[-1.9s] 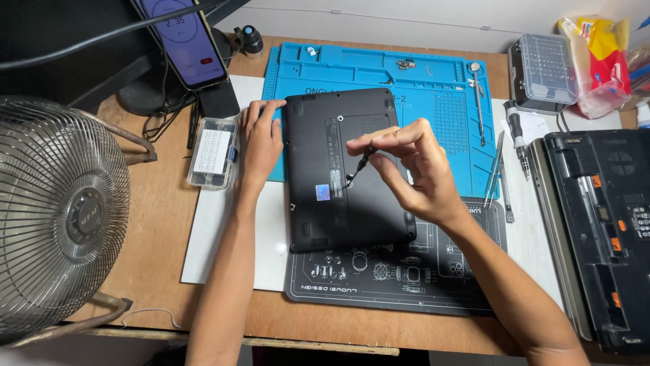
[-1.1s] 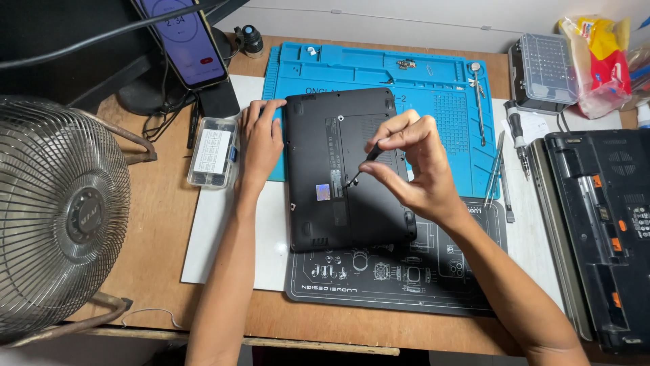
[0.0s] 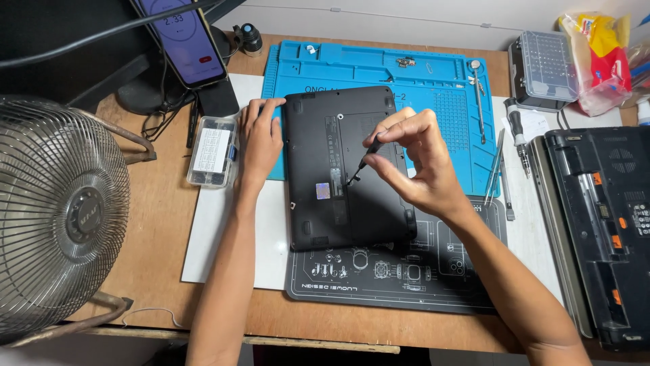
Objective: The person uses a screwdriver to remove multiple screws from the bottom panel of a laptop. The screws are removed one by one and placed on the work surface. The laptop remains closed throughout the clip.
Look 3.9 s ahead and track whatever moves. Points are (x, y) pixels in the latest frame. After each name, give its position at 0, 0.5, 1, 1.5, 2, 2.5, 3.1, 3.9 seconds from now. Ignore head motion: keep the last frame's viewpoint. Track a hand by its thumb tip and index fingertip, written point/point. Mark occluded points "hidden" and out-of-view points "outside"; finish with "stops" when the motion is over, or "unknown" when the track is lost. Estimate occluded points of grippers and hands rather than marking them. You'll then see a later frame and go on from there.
black precision screwdriver: (368, 155) (366, 153) (368, 152) (378, 147) (393, 120) (390, 111) (387, 114) (392, 115)
left hand: (273, 118)/(284, 103) (273, 118)/(283, 103) (274, 119)/(283, 103) (273, 118)/(284, 103) (294, 113)/(302, 100) (334, 141)/(332, 130) (330, 140)/(328, 135) (327, 139)/(327, 117)
right hand: (371, 157)/(385, 138) (374, 154)/(384, 132) (377, 152)/(388, 129) (390, 142)/(409, 118) (414, 115)/(443, 98) (410, 108)/(441, 94) (406, 111)/(440, 96) (410, 112)/(447, 104)

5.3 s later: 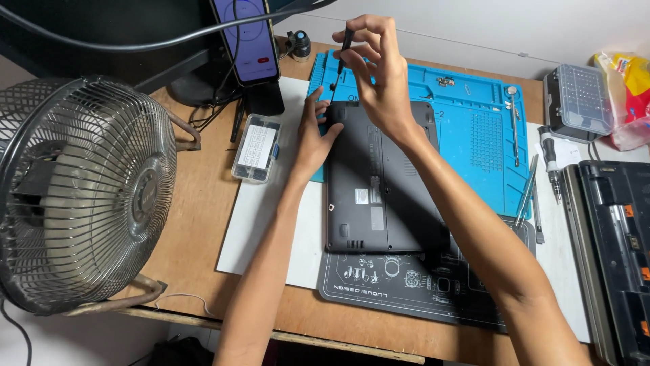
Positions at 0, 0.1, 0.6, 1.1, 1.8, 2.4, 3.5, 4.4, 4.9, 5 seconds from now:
black precision screwdriver: (341, 63) (341, 63) (349, 60) (345, 64) (361, 66) (386, 64) (391, 64) (418, 60) (407, 68) (409, 68)
left hand: (340, 125)/(320, 88) (340, 125)/(320, 88) (323, 111)/(324, 110) (321, 111)/(322, 108) (324, 113)/(326, 102) (333, 113)/(339, 100) (343, 117)/(340, 94) (345, 123)/(341, 103) stops
right hand: (345, 52)/(352, 31) (345, 53)/(352, 31) (358, 45)/(375, 21) (352, 52)/(362, 33) (367, 53)/(390, 33) (395, 53)/(428, 30) (397, 52)/(427, 31) (425, 50)/(442, 29) (407, 54)/(426, 36) (403, 53)/(428, 37)

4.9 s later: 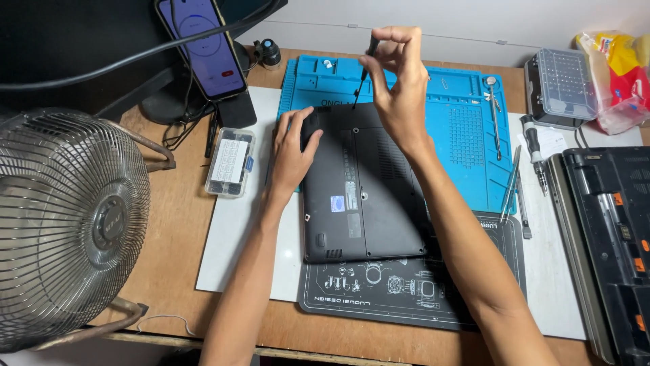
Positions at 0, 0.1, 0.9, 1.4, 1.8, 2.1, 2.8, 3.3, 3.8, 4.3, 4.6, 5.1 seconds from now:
black precision screwdriver: (365, 71) (367, 71) (368, 66) (388, 60) (437, 56) (430, 59) (437, 71) (431, 77) (425, 84) (376, 93) (370, 98) (376, 93)
right hand: (364, 57)/(378, 37) (359, 57)/(382, 38) (370, 53)/(384, 30) (390, 45)/(416, 19) (449, 40)/(470, 21) (437, 46)/(459, 23) (440, 47)/(464, 23) (427, 59)/(456, 34) (427, 70)/(446, 50) (377, 82)/(392, 66) (370, 89)/(381, 71) (377, 79)/(396, 63)

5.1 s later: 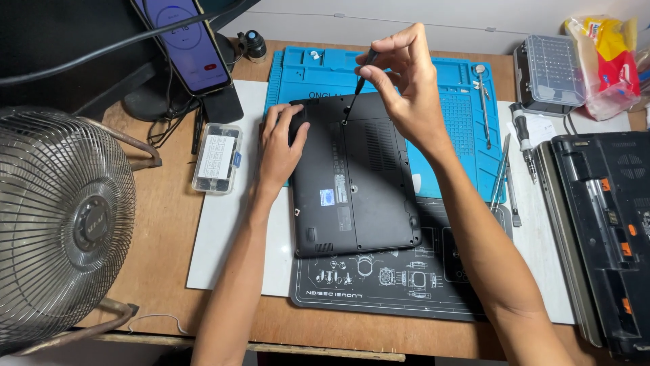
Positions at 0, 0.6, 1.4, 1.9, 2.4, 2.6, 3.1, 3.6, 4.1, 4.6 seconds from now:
black precision screwdriver: (361, 83) (359, 81) (410, 125) (458, 149) (467, 140) (464, 145) (458, 141) (443, 135) stops
right hand: (362, 68)/(380, 51) (354, 74)/(373, 48) (423, 118)/(460, 103) (475, 144)/(516, 134) (476, 132)/(524, 112) (471, 140)/(517, 114) (462, 135)/(500, 108) (446, 130)/(475, 104) (452, 129)/(480, 117) (453, 124)/(472, 113)

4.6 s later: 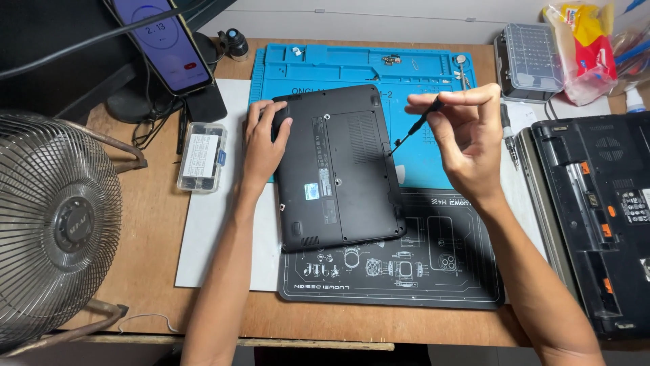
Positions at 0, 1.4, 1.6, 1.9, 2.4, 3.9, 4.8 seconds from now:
black precision screwdriver: (418, 124) (419, 122) (417, 121) (416, 122) (421, 119) (396, 76) (393, 73)
right hand: (425, 112)/(441, 100) (430, 111)/(446, 93) (425, 112)/(448, 88) (421, 114)/(446, 86) (430, 110)/(458, 90) (392, 71)/(422, 49) (387, 59)/(418, 41)

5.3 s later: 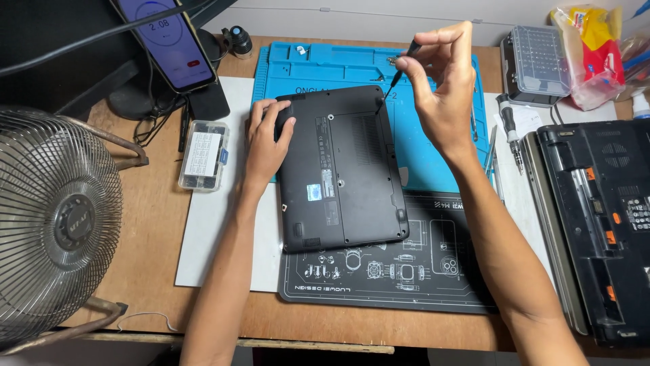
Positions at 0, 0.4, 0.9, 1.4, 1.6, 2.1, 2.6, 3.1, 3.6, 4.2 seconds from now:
black precision screwdriver: (399, 74) (402, 75) (402, 74) (403, 73) (401, 73) (423, 102) (453, 224) (451, 232) (446, 236) (444, 224)
right hand: (401, 57)/(422, 44) (408, 55)/(428, 43) (405, 57)/(429, 44) (404, 54)/(432, 39) (400, 57)/(428, 39) (435, 90)/(469, 77) (467, 223)/(499, 221) (445, 236)/(485, 227) (450, 239)/(484, 232) (459, 229)/(483, 217)

